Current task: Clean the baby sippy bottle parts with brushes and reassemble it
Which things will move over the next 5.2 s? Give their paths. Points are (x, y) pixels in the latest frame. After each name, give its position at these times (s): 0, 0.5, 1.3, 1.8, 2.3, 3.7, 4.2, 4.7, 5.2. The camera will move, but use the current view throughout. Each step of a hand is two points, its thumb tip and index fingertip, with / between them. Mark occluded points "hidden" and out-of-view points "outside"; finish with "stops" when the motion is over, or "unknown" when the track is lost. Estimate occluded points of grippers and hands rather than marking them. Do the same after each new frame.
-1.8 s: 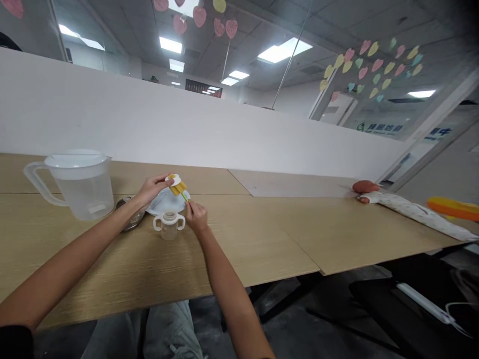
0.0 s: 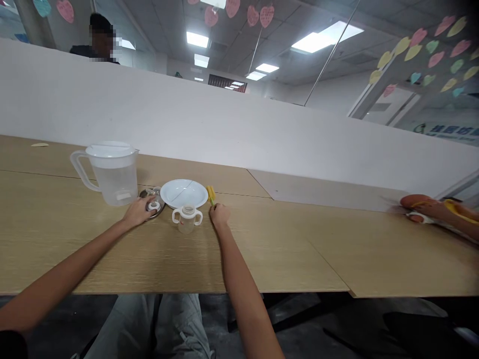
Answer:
yellow sponge brush with green handle: (213, 199) (214, 199) (220, 179) (193, 183) (190, 191) (192, 185) (214, 193) (211, 197) (210, 199)
clear baby bottle with white handles: (187, 218) (187, 216) (181, 197) (173, 166) (169, 175) (167, 171) (173, 173) (170, 204) (177, 218)
left hand: (157, 209)/(157, 198) (190, 219)/(187, 198) (191, 207)/(185, 189) (178, 172)/(181, 163) (179, 177)/(180, 178) (170, 170)/(176, 170) (177, 180)/(185, 184) (178, 205)/(168, 182) (185, 222)/(180, 203)
right hand: (214, 207)/(214, 210) (214, 206)/(214, 209) (221, 192)/(218, 188) (199, 194)/(200, 190) (195, 197)/(195, 193) (210, 198)/(212, 203) (220, 202)/(219, 208) (213, 207)/(213, 210) (212, 208)/(212, 211)

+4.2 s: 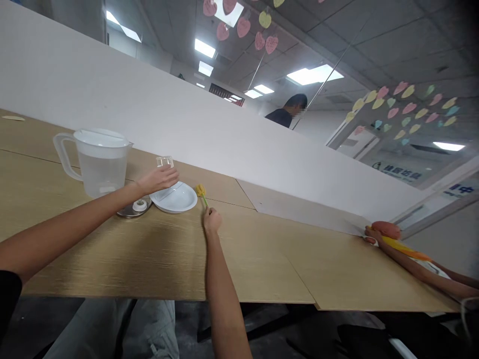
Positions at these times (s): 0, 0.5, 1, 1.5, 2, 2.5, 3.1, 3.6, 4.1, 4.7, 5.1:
yellow sponge brush with green handle: (204, 197) (200, 201) (198, 203) (197, 204) (196, 202) (196, 201) (196, 201) (195, 200) (195, 204) (194, 187) (194, 187)
clear baby bottle with white handles: (166, 172) (159, 203) (164, 218) stops
clear nipple with weighted straw: (126, 201) (126, 201) (126, 201) hidden hidden hidden hidden (124, 191) (132, 179) (144, 191) (149, 159)
left hand: (170, 179)/(177, 184) (168, 205)/(160, 180) (173, 224)/(169, 203) (141, 200)/(143, 197) (139, 204)/(137, 199) (140, 203)/(138, 200) (142, 204)/(132, 208) (138, 200)/(132, 202) (125, 185)/(132, 181) (137, 182)/(142, 178) (162, 161)/(164, 162)
right hand: (209, 207)/(207, 212) (201, 211)/(200, 215) (200, 212)/(199, 215) (195, 217)/(196, 220) (191, 209)/(195, 219) (191, 208)/(195, 218) (191, 209)/(195, 217) (191, 209)/(195, 218) (200, 204)/(200, 212) (172, 192)/(172, 200) (176, 189)/(172, 189)

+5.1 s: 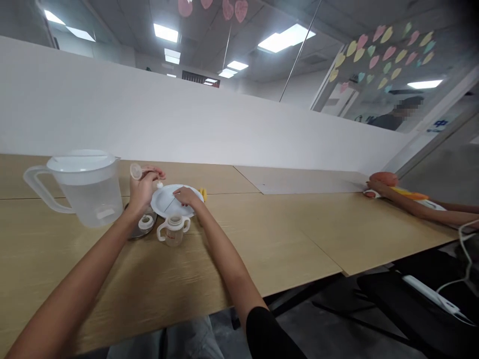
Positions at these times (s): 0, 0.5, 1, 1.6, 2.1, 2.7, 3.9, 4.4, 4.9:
clear nipple with weighted straw: (142, 174) (174, 167) (174, 160) (178, 165) (175, 165) (183, 173) stops
thin wire straw brush: (171, 201) (175, 194) (223, 145) (214, 147) (209, 151) (209, 157) (193, 169) (191, 171) (185, 177)
left hand: (157, 172)/(159, 172) (166, 164)/(173, 168) (169, 159)/(171, 164) (177, 165)/(176, 166) (175, 165)/(175, 166) (184, 172)/(185, 175) (187, 178)/(187, 186) (184, 177)/(184, 185) (184, 178)/(183, 183)
right hand: (177, 195)/(173, 195) (178, 185)/(176, 188) (214, 145)/(218, 141) (200, 150)/(200, 151) (198, 155)/(195, 155) (200, 150)/(199, 153) (208, 150)/(201, 150) (204, 161)/(202, 166) (196, 168)/(193, 173)

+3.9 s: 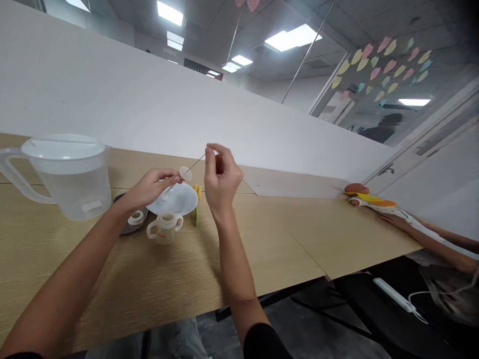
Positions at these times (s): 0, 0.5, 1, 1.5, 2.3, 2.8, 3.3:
clear nipple with weighted straw: (183, 175) (180, 174) (180, 173) (183, 172) (172, 191) (169, 201) (172, 197)
thin wire straw brush: (191, 168) (188, 169) (181, 174) (209, 163) (194, 174) (181, 185) (184, 193)
left hand: (183, 177)/(183, 184) (180, 175)/(180, 183) (180, 175)/(179, 180) (180, 173)/(179, 178) (170, 189)/(172, 193) (168, 201)/(170, 204) (175, 196)/(175, 201)
right hand: (209, 149)/(201, 148) (203, 159)/(200, 165) (194, 166)/(190, 172) (234, 151)/(229, 159) (213, 157)/(209, 161) (193, 173)/(190, 175) (197, 189)/(199, 188)

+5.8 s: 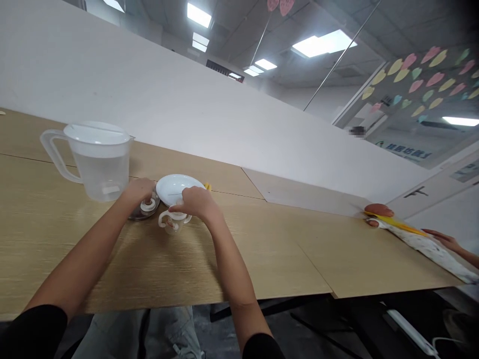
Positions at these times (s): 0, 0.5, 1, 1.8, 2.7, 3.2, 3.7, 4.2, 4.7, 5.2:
white bottle collar ring: (148, 205) (186, 180) (190, 175) (194, 171) (179, 204) (178, 206) stops
clear nipple with weighted straw: (177, 208) (185, 175) (188, 171) (191, 165) (179, 197) (180, 200) (179, 200) (179, 200) hidden hidden
left hand: (149, 203)/(149, 198) (187, 176)/(180, 178) (187, 168)/(181, 168) (165, 212)/(161, 191) (178, 223)/(168, 196) stops
right hand: (166, 209)/(182, 202) (171, 184)/(179, 173) (182, 172)/(186, 169) (185, 167)/(187, 175) (178, 198)/(177, 192) (181, 204)/(177, 199) (183, 202)/(181, 199) (174, 194)/(182, 191) (176, 198)/(178, 188) (182, 198)/(174, 189)

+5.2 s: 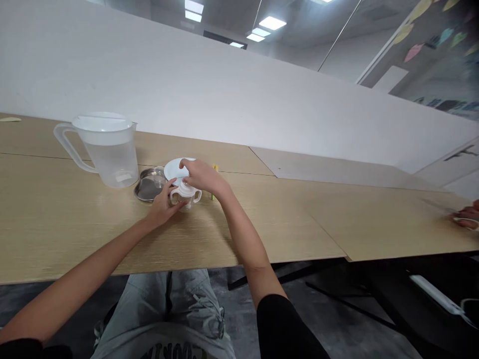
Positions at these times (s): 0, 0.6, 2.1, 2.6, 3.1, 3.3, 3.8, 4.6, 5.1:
clear baby bottle with white handles: (184, 198) (183, 199) (183, 199) (172, 203) (180, 199) (184, 198) (185, 195) (180, 198) (181, 199)
clear dome bottle cap: (158, 176) (158, 176) (158, 176) (156, 178) (146, 153) (182, 153) (195, 170) (189, 185) (190, 183)
left hand: (187, 201)/(177, 179) (187, 201)/(177, 179) (188, 201)/(183, 186) (185, 200)/(183, 191) (187, 201)/(183, 188) stops
right hand: (188, 177)/(180, 169) (189, 176)/(181, 173) (181, 184)/(184, 176) (152, 176)/(151, 169) (146, 157)/(142, 148) (174, 154)/(174, 139) (188, 167)/(186, 159) (186, 183)/(190, 170) (185, 182)/(190, 170)

